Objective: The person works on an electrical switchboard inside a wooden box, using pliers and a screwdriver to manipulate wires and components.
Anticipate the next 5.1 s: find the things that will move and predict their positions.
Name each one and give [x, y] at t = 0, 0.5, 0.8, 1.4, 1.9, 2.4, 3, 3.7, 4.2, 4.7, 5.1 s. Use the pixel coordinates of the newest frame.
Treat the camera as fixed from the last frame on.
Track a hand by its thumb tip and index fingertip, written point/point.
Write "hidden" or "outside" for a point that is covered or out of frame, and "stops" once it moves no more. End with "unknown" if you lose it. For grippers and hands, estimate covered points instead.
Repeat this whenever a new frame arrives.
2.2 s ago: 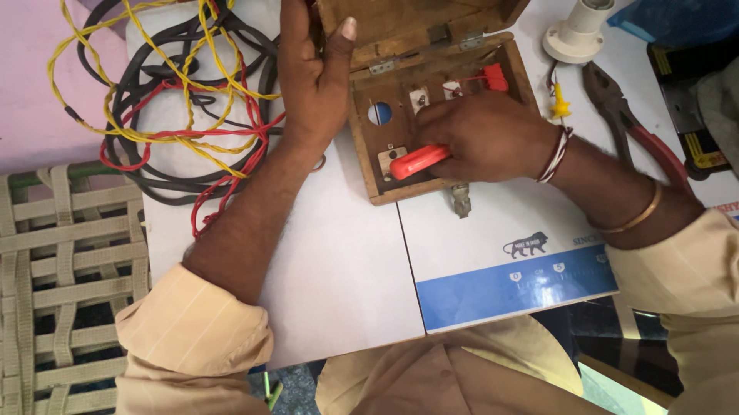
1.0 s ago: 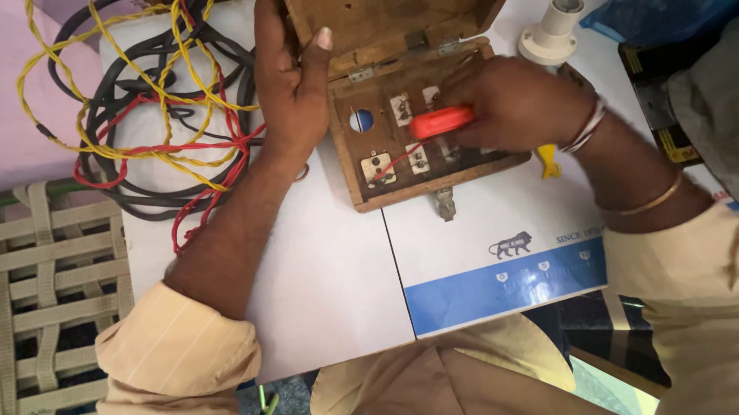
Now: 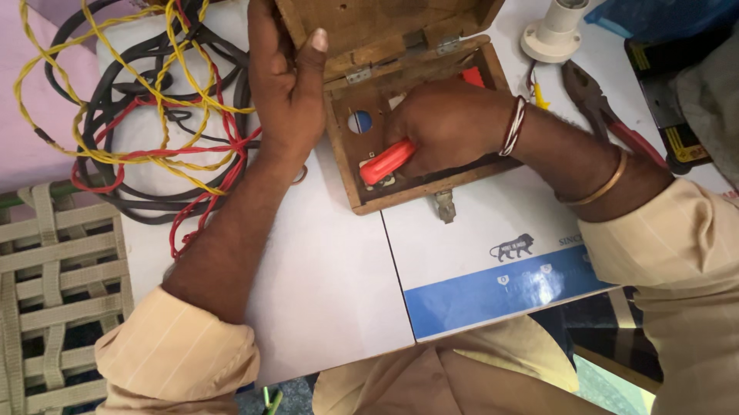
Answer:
red-handled screwdriver: [388, 163] [447, 111] [472, 75] [470, 110] [473, 112] [483, 97] [493, 91] [475, 108] [481, 106] [510, 73] [489, 95]
right hand: [408, 173]/[405, 155] [450, 139]/[437, 102] [493, 121]/[451, 106] [481, 161]/[468, 147] [492, 158]/[485, 152] [501, 147]/[485, 142] [505, 145]/[497, 137] [492, 156]/[486, 154] [502, 155]/[493, 148] [518, 136]/[502, 119] [508, 145]/[497, 139]

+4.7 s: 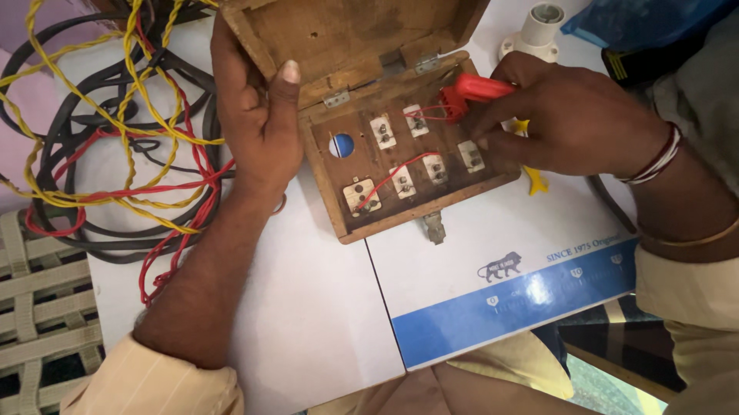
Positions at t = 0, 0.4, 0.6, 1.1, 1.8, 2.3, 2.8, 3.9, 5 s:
red-handled screwdriver: [483, 89] [464, 112] [456, 117] [457, 122] [456, 118] [455, 116] [480, 92] [475, 99] [459, 116]
right hand: [496, 152]/[478, 135] [486, 161]/[475, 156] [474, 172]/[468, 165] [475, 169]/[469, 168] [473, 169]/[469, 163] [476, 166]/[471, 163] [497, 150]/[474, 137] [494, 162]/[479, 145] [474, 168]/[472, 163]

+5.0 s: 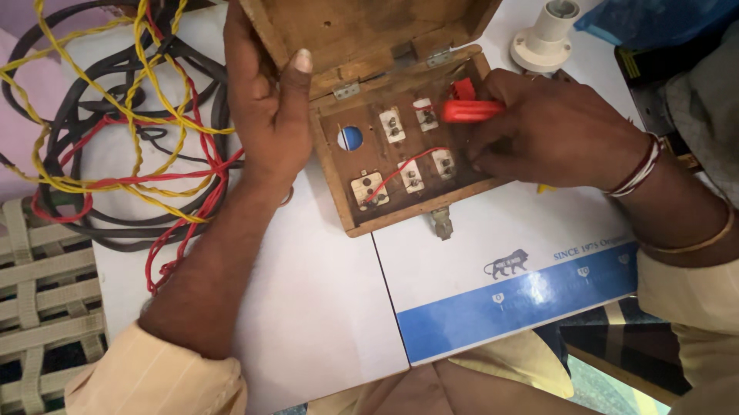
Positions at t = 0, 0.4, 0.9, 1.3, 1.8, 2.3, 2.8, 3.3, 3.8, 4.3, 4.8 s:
red-handled screwdriver: [472, 111] [470, 114] [470, 114] [471, 111] [469, 110] [468, 112] [458, 104] [385, 151] stops
right hand: [485, 165]/[483, 160] [488, 165]/[483, 160] [491, 166]/[484, 157] [490, 167]/[489, 159] [487, 166]/[479, 159] [487, 167]/[482, 157] [461, 164]/[456, 150] [404, 198]/[393, 189] [403, 197]/[395, 193] [408, 194]/[406, 196] [407, 196]/[398, 196]

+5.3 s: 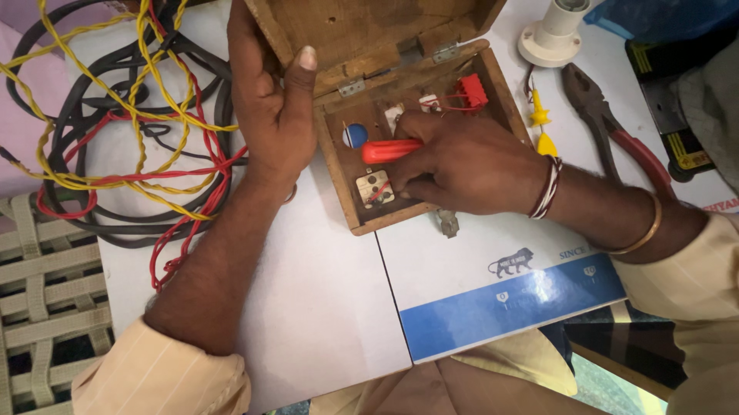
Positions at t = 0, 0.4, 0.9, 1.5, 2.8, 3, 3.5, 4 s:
red-handled screwdriver: [390, 151] [451, 81] [510, 77] [470, 111] [499, 60] [501, 87] [475, 105] [463, 116]
right hand: [407, 196]/[398, 191] [463, 148]/[441, 131] [521, 132]/[506, 116] [485, 160]/[481, 154] [498, 120]/[472, 99] [501, 116]/[475, 45] [483, 162]/[476, 158] [484, 164]/[465, 153]

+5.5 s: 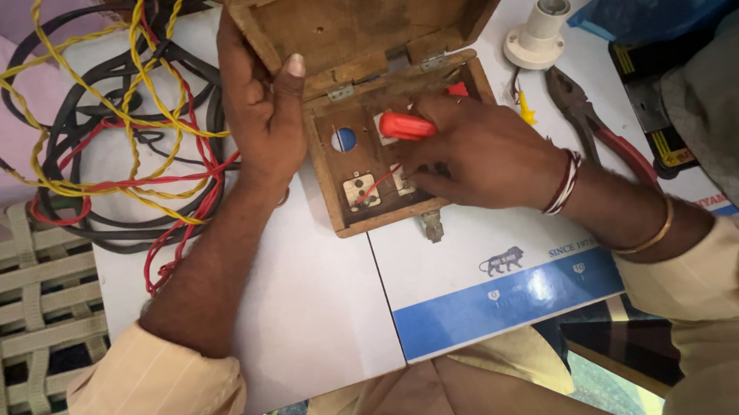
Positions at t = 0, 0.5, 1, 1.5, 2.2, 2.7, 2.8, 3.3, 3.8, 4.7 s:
red-handled screwdriver: [406, 127] [390, 154] [388, 158] [386, 155] [389, 134] [582, 3] [543, 8] [525, 2] [529, 10] [523, 27]
wooden switchboard box with hinged lid: [400, 106] [398, 108] [398, 107] [398, 108] [397, 106] [402, 104] [402, 104] [408, 94] [410, 94] [404, 95]
left hand: [297, 64]/[246, 13] [298, 62]/[249, 13] [299, 63]/[250, 14] [298, 62]/[250, 11] [299, 60]/[248, 9] [302, 57]/[252, 8] [301, 57]/[255, 7] [449, 151]/[462, 130] [474, 159]/[476, 158] [471, 161]/[473, 160]
right hand: [420, 183]/[412, 174] [409, 201]/[388, 194] [408, 205]/[390, 195] [406, 206]/[387, 195] [406, 183]/[381, 182] [515, 2]/[543, 2] [488, 7]/[510, 3] outside outside/[495, 11] [495, 13]/[502, 18]

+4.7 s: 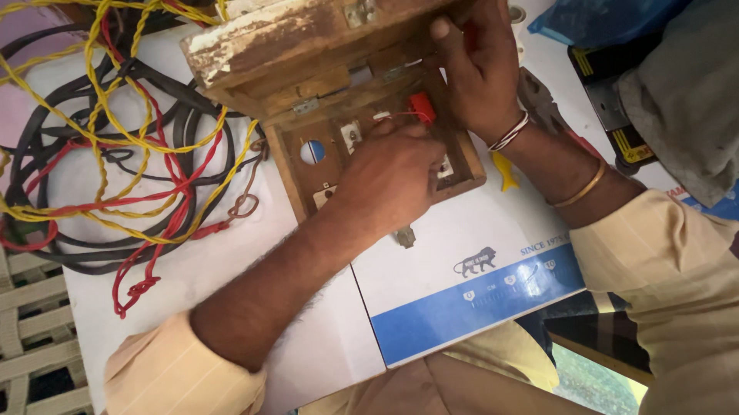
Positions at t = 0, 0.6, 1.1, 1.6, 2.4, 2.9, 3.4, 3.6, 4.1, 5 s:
left hand: [429, 172]/[431, 171] [415, 159]/[415, 160] [334, 203]/[332, 202] [344, 202]/[345, 201] [337, 200]/[344, 205] [335, 184]/[334, 190] [347, 194]/[346, 197] [342, 198]/[341, 200] [415, 181]/[418, 175] [421, 173]/[421, 177]
right hand: [440, 24]/[449, 28] [438, 22]/[447, 27] [436, 22]/[434, 21] [440, 27]/[437, 21] [435, 26]/[439, 31] [433, 26]/[438, 33] [432, 26]/[438, 33] [434, 27]/[441, 35] [435, 28]/[441, 30] [434, 31]/[447, 41]

